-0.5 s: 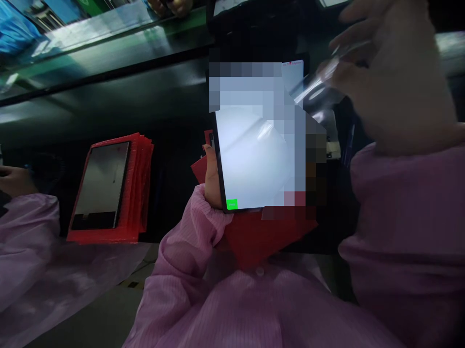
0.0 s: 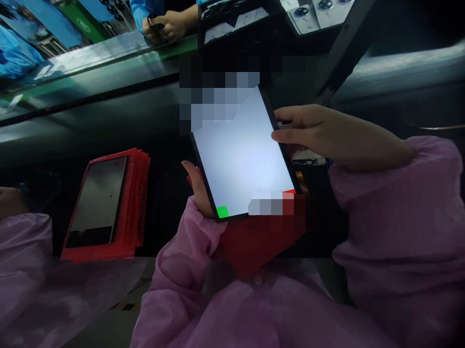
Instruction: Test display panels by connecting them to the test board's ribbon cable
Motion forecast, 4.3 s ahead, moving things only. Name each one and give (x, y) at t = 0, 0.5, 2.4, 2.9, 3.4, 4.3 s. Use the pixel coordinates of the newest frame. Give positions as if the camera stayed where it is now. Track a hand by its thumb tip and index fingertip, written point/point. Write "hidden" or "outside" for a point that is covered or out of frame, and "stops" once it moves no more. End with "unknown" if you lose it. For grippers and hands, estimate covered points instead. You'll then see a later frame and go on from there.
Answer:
display panel with silver back: (241, 153) hidden hidden (240, 227) (240, 227) (250, 224)
orange ribbon cable: (302, 181) (302, 181) (302, 181) (333, 250) (337, 240) (314, 251)
left hand: (186, 162)/(221, 147) (183, 165)/(184, 135) unknown

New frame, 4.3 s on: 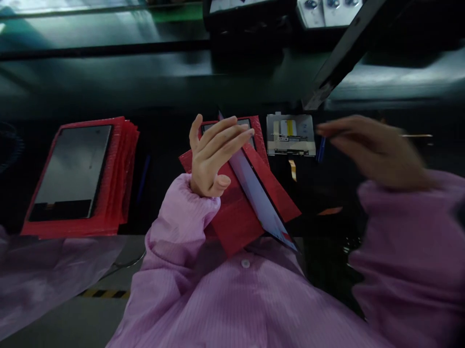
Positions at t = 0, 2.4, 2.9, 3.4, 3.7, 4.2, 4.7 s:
display panel with silver back: (258, 191) (272, 196) (256, 190) (255, 186) (248, 187) (237, 189) (239, 190)
orange ribbon cable: (320, 211) (307, 218) (307, 215) (306, 211) stops
left hand: (223, 186)/(257, 135) (232, 188)/(261, 141) (225, 183)/(260, 139) (231, 177)/(263, 137) (228, 175)/(260, 138) (212, 170)/(245, 143) (209, 174)/(243, 144)
right hand: (315, 139)/(304, 127) (321, 243)/(306, 261) unknown

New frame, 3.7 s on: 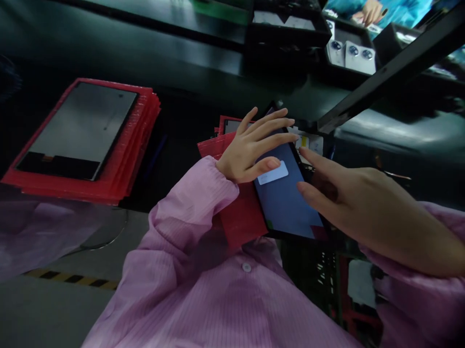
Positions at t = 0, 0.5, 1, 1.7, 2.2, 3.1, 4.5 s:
display panel with silver back: (285, 182) (274, 182) (281, 181) (297, 185) (295, 186) hidden (282, 184)
orange ribbon cable: (318, 217) (318, 217) (318, 217) (318, 217) (330, 227) (346, 224) (331, 210)
left hand: (278, 164)/(302, 140) (264, 157)/(285, 143) (260, 159)/(289, 142) (267, 163)/(292, 141) (265, 160)/(288, 141) unknown
right hand: (299, 182)/(294, 150) (316, 142)/(300, 131) (299, 155)/(287, 145) (362, 304)/(355, 305) (309, 237)/(299, 243) (321, 242)/(299, 229) (303, 246)/(299, 235)

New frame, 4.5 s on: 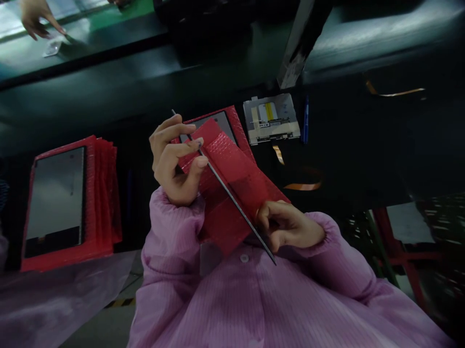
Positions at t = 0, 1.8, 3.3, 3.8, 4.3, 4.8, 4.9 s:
display panel with silver back: (225, 189) (201, 208) (221, 170) (219, 179) (203, 170) (206, 176) (206, 176)
red bubble-wrap sleeve: (234, 184) (243, 173) (227, 177) (224, 182) (209, 174) (211, 180) (211, 180)
orange ribbon cable: (303, 187) (276, 159) stops
left hand: (203, 160)/(195, 147) (170, 194)/(173, 189) (238, 229)/(205, 205) (216, 219)/(196, 203) (206, 223)/(181, 191) (77, 247)/(87, 246) (85, 242)/(87, 248)
right hand: (268, 247)/(269, 230) (249, 173)/(249, 170) (243, 183)/(243, 158) (239, 190)/(237, 160) (231, 187)/(225, 158) (232, 181)/(231, 162) (232, 182)/(232, 164)

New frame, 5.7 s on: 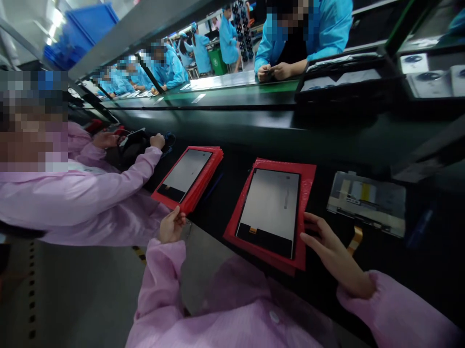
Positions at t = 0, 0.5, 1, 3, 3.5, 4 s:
display panel with silver back: (185, 175) (183, 182) (216, 193) (269, 203) stops
red bubble-wrap sleeve: (187, 180) (186, 188) (222, 201) (272, 210) stops
blue pen: (420, 227) (420, 227) (420, 227) (420, 227) (420, 227) (458, 224)
blue pen: (213, 188) (213, 188) hidden (204, 172) hidden hidden
left hand: (182, 206)/(180, 213) (168, 208)/(168, 207) (219, 223)/(216, 221) (194, 188)/(195, 185) unknown

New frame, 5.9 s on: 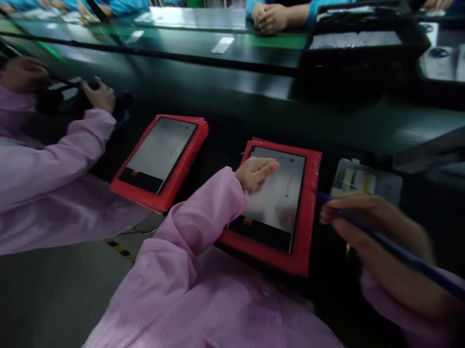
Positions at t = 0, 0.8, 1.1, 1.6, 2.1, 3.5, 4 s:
blue pen: (385, 242) (291, 240) (291, 239) (347, 218) (334, 228) (322, 190) (322, 190)
blue pen cap: hidden (274, 168) (275, 169) (282, 183) (293, 197) hidden hidden
left hand: (280, 162)/(265, 177) (274, 166)/(268, 177) (275, 166)/(273, 177) (282, 178)/(287, 190) (292, 194)/(295, 204) (256, 254)/(235, 204) (259, 250)/(240, 208)
right hand: (335, 219)/(332, 211) (265, 226)/(270, 230) (266, 226)/(272, 231) (324, 200)/(312, 194) (318, 210)/(305, 206) unknown

